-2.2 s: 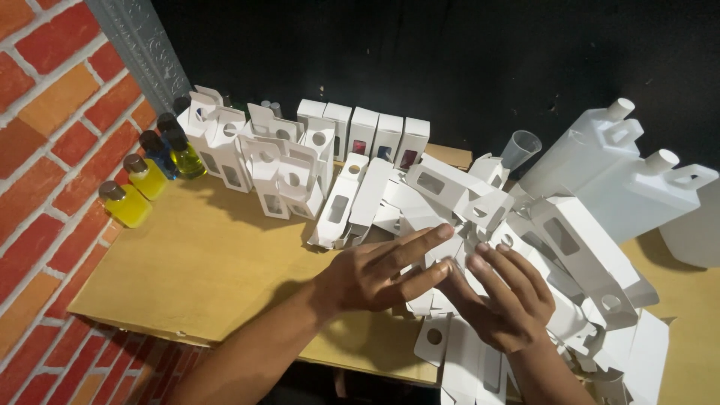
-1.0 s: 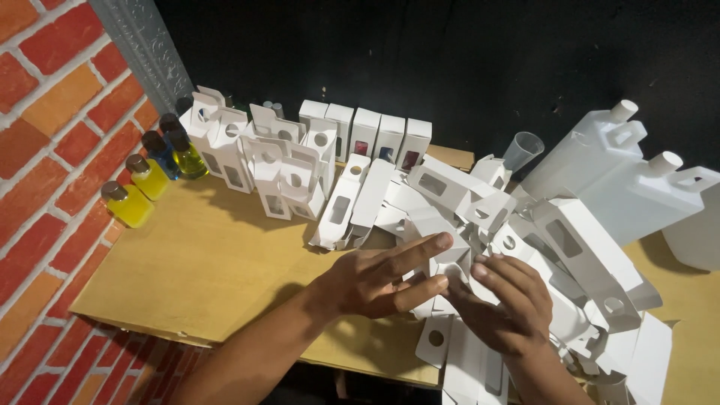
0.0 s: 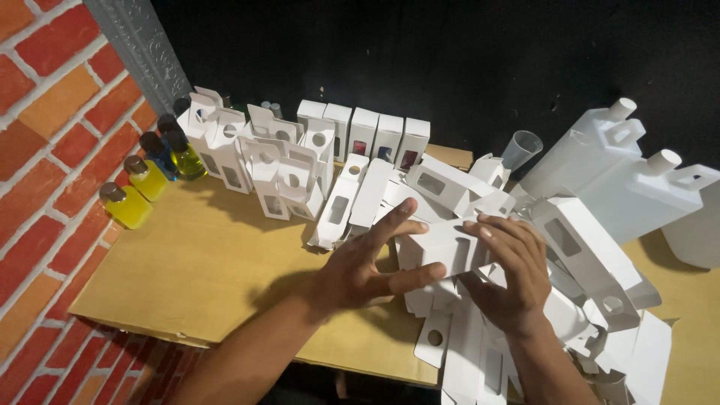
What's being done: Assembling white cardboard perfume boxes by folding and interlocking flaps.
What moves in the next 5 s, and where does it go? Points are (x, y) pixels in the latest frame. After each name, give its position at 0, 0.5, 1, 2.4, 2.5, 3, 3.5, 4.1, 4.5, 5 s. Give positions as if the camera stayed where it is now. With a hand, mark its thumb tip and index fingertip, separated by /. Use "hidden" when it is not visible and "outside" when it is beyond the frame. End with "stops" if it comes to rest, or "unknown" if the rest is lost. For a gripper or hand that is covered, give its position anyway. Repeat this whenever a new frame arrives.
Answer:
white cardboard perfume box with window: (444, 247) (453, 230) (449, 222) (460, 258) (460, 259) (461, 256) (471, 250) (451, 221) (450, 222) (456, 231)
left hand: (410, 255)/(441, 276) (419, 252)/(413, 218) (419, 273)/(393, 218) (420, 249)/(421, 236) (420, 248)/(422, 234) (417, 248)/(426, 220) (428, 257)/(435, 221) (421, 266)/(420, 207) (417, 254)/(436, 205) (412, 258)/(433, 213)
right hand: (461, 256)/(480, 228) (479, 285)/(500, 283) (446, 269)/(459, 260) (448, 271)/(471, 219) (451, 271)/(470, 220) (447, 267)/(471, 220) (451, 270)/(470, 220) (464, 276)/(473, 216) (456, 276)/(482, 223) (444, 282)/(477, 236)

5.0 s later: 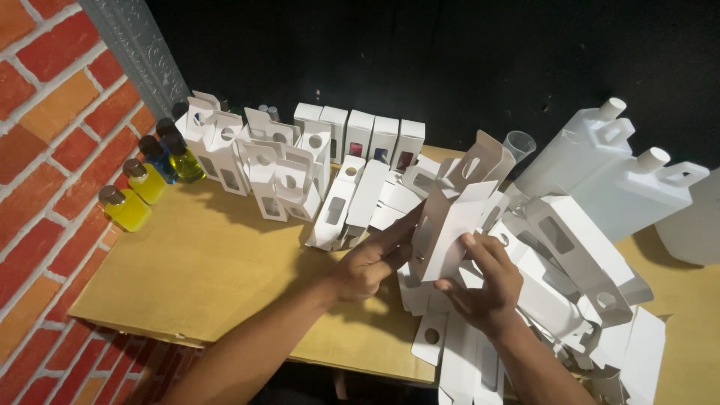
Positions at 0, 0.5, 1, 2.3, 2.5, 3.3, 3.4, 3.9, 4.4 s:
white cardboard perfume box with window: (450, 228) (447, 222) (438, 218) (433, 206) (432, 207) (431, 223) (433, 231) (444, 223) (447, 220)
left hand: (407, 255)/(427, 210) (413, 260)/(420, 192) (427, 285)/(417, 202) (424, 258)/(415, 195) (426, 261)/(413, 197) (419, 262)/(412, 224) (425, 257)/(423, 226) (432, 294)/(421, 221) (424, 277)/(413, 234)
right hand: (439, 278)/(470, 233) (454, 282)/(473, 227) (464, 267)/(464, 212) (468, 259)/(442, 213) (467, 259)/(446, 213) (458, 254)/(448, 221) (454, 255)/(447, 230) (477, 257)/(462, 223) (460, 272)/(465, 226)

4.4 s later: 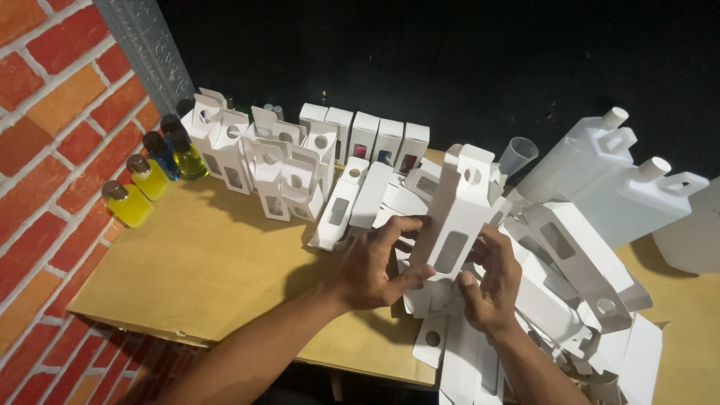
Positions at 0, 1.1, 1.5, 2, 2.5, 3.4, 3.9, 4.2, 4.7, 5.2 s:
white cardboard perfume box with window: (453, 223) (449, 235) (472, 241) (397, 202) (340, 200) (349, 197) (341, 196) (341, 194) (339, 190) hidden
white cardboard perfume box with window: (340, 205) (340, 205) (343, 198) (344, 198) (350, 213) (361, 243) (360, 238) stops
flat white cardboard box blank: (370, 196) (370, 196) (379, 185) (380, 179) (387, 182) (401, 187) (399, 194) stops
left hand: (429, 279)/(419, 236) (432, 275)/(419, 221) (383, 213)/(386, 200) (382, 226)/(380, 193) (402, 245)/(390, 242) (426, 274)/(407, 268) (435, 275)/(412, 260) (438, 276)/(417, 256) (436, 286)/(419, 258) (432, 279)/(437, 235)
right hand: (466, 274)/(470, 229) (439, 272)/(470, 230) (438, 256)/(467, 262) (388, 239)/(411, 189) (330, 228)/(356, 189) (339, 224)/(357, 187) (332, 227)/(347, 188) (331, 219)/(346, 187) (327, 225)/(364, 150) (259, 158)/(265, 128)

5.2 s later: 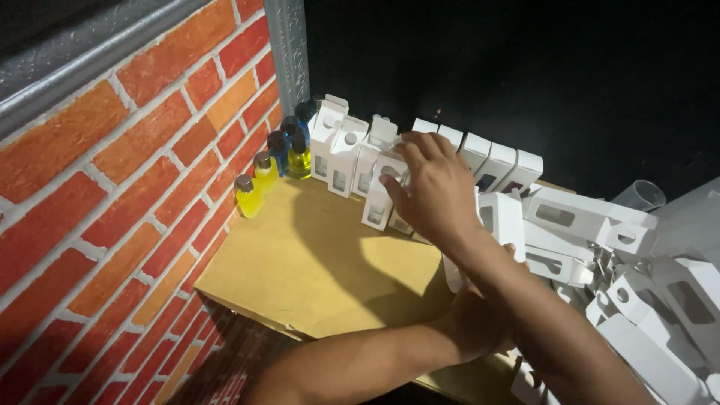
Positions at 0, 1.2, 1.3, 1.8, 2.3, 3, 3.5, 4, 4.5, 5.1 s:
white cardboard perfume box with window: hidden (430, 227) (430, 227) (430, 227) (430, 227) (430, 227) (439, 214) (432, 209) (418, 207) (437, 208)
white cardboard perfume box with window: (380, 197) (372, 196) (372, 196) (373, 195) (373, 195) (373, 195) (373, 195) (373, 195) (361, 192) (378, 197)
white cardboard perfume box with window: (399, 220) hidden hidden (409, 207) (407, 204) (400, 198) (402, 196) (402, 196) (391, 194) (409, 198)
white cardboard perfume box with window: (459, 261) (469, 230) (468, 230) (465, 251) (466, 251) (465, 253) (463, 252) (463, 251) (463, 245) (475, 233)
flat white cardboard box blank: (509, 225) (510, 223) (509, 223) (514, 220) (514, 217) (515, 216) (515, 216) (516, 217) (514, 222) (544, 231)
left hand: (530, 318)/(540, 273) (523, 319)/(528, 270) (523, 319)/(530, 270) (538, 327)/(525, 286) (535, 328)/(525, 288) (536, 327)/(516, 298) (540, 329)/(516, 287) (543, 329)/(520, 284) (540, 328)/(525, 278) (550, 307)/(530, 255)
right hand: (386, 175)/(395, 147) (372, 180)/(380, 176) (371, 180)/(381, 175) (414, 187)/(416, 172) (418, 170)/(420, 172) (409, 186)/(418, 170) (441, 226)/(445, 164) (433, 204)/(437, 167) (426, 189)/(431, 171) (490, 196)/(497, 170)

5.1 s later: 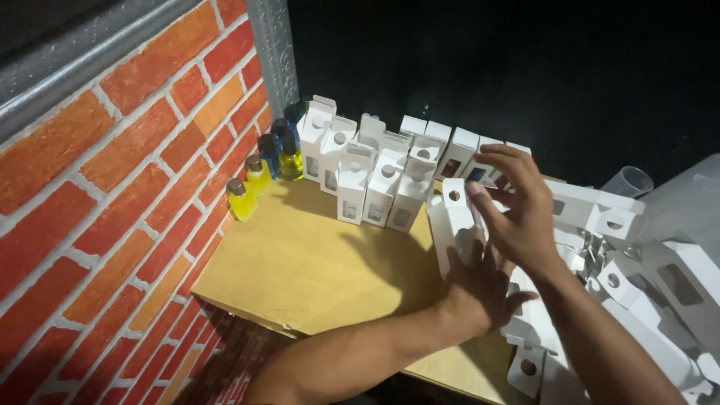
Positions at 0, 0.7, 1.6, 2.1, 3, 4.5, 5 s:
white cardboard perfume box with window: (460, 223) (497, 225) (538, 208) (581, 232) (576, 243) (573, 248) (574, 241)
flat white cardboard box blank: (530, 215) (590, 226) stops
left hand: (534, 291)/(513, 242) (528, 281)/(519, 232) (520, 229)/(539, 222) (558, 266)/(563, 234) (541, 282)/(542, 238) (558, 280)/(554, 228) (552, 266)/(552, 224)
right hand: (468, 185)/(474, 160) (566, 266)/(571, 250) (553, 277)/(556, 256) (566, 265)/(585, 220) (544, 270)/(550, 256) (589, 270)/(558, 242) (566, 264)/(568, 234)

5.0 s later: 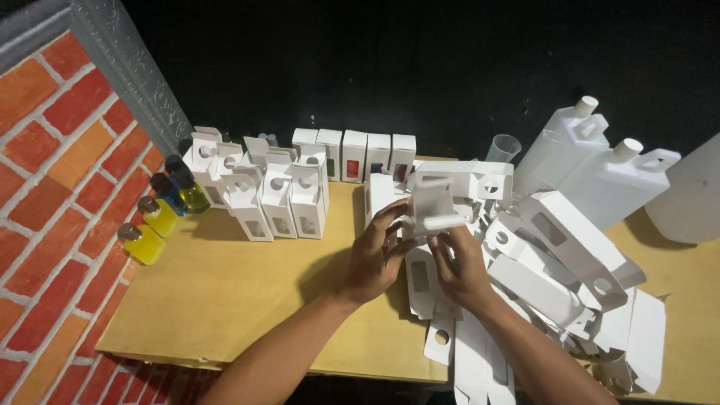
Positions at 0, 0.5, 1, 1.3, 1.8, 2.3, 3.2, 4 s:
white cardboard perfume box with window: (433, 214) (432, 240) (438, 238) (437, 242) (403, 207) (405, 221) (414, 212) (418, 213)
left hand: (417, 241)/(404, 202) (408, 239)/(413, 215) (403, 238)/(415, 216) (406, 238)/(416, 218) (403, 236)/(374, 193) (394, 231)/(374, 183) (416, 255)/(393, 211) (419, 253)/(391, 198)
right hand: (436, 236)/(432, 208) (421, 246)/(435, 205) (423, 247)/(443, 203) (437, 243)/(440, 203) (424, 247)/(438, 207) (407, 281)/(425, 215) (418, 291)/(431, 218) (418, 249)/(426, 209)

